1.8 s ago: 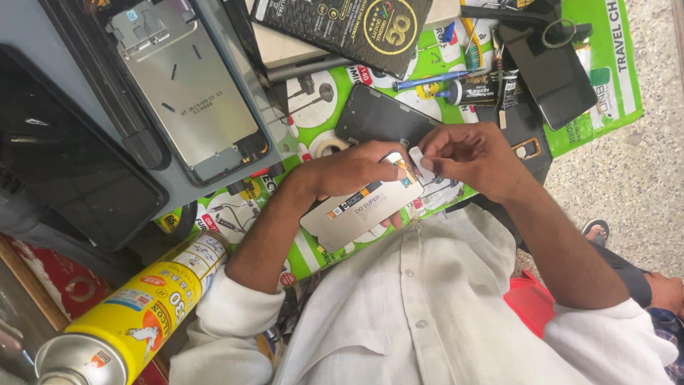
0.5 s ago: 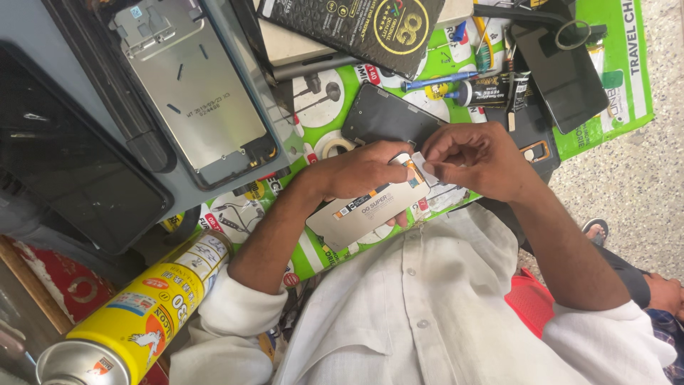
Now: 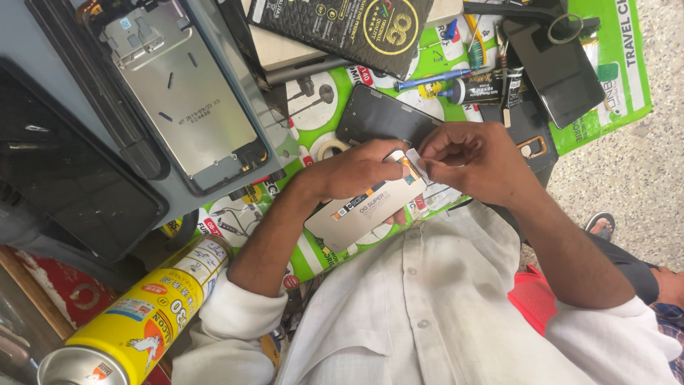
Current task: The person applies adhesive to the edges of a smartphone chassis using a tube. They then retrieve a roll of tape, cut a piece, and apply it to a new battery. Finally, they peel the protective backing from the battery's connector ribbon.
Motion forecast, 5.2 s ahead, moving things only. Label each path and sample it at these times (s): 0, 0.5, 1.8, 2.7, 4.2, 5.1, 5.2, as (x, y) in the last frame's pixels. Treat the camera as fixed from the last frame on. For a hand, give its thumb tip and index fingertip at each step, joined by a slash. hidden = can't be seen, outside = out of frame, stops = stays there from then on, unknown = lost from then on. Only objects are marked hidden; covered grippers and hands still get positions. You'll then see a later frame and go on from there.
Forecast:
right hand: (430, 169)/(427, 163) (432, 169)/(429, 162) (433, 170)/(431, 163) (430, 170)/(428, 163) (430, 171)/(427, 161) (424, 171)/(416, 155) (423, 172)/(416, 155)

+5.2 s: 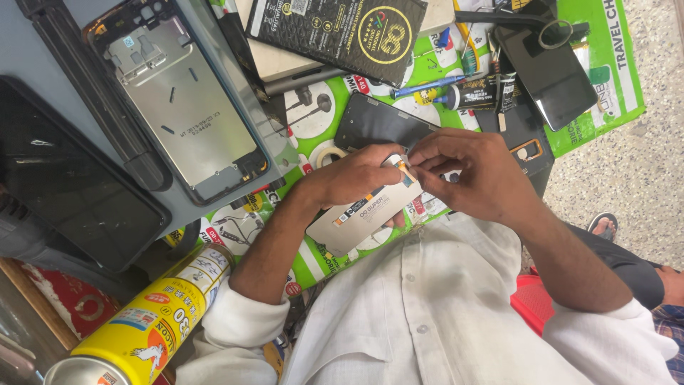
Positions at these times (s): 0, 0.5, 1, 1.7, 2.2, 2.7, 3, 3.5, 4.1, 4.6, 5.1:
small strip of translucent tape: (408, 165) (408, 165) (408, 166) (408, 170) (408, 172) (410, 179) (409, 180) (409, 180) (410, 176) (409, 168) (414, 174)
left hand: (402, 175)/(410, 177) (400, 174)/(407, 178) (400, 176)/(410, 176) (403, 179)/(416, 177) (401, 180)/(411, 178) (402, 187)/(418, 183) (402, 188)/(416, 186) (406, 189)/(414, 195) (401, 183)/(407, 171) (400, 176)/(407, 178) (406, 180)/(412, 181)
right hand: (420, 176)/(412, 160) (422, 171)/(413, 163) (418, 161)/(409, 155) (415, 162)/(406, 158) (418, 165)/(409, 159) (423, 174)/(412, 168) (422, 175)/(410, 169) (417, 176)/(409, 156) (425, 183)/(400, 146) (430, 169)/(413, 157) (421, 174)/(420, 167)

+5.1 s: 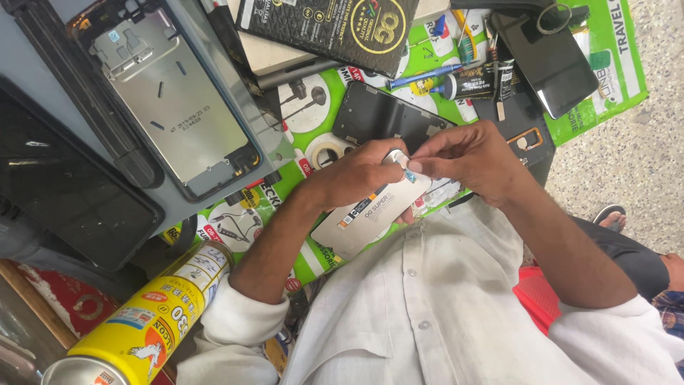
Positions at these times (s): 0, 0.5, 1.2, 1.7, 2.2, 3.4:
silver OG Super phone panel (battery): (371, 206) (373, 206) (372, 199) (387, 204) (381, 209) (375, 204)
left hand: (402, 173)/(409, 174) (404, 177)/(409, 175) (395, 163)/(406, 159) (412, 185)/(423, 173) (408, 189)/(415, 180) (400, 179)/(411, 166)
right hand: (418, 168)/(417, 161) (406, 165)/(421, 165) (434, 180)/(415, 155) (461, 175)/(443, 166) (449, 186)/(430, 172) (431, 174)/(412, 113)

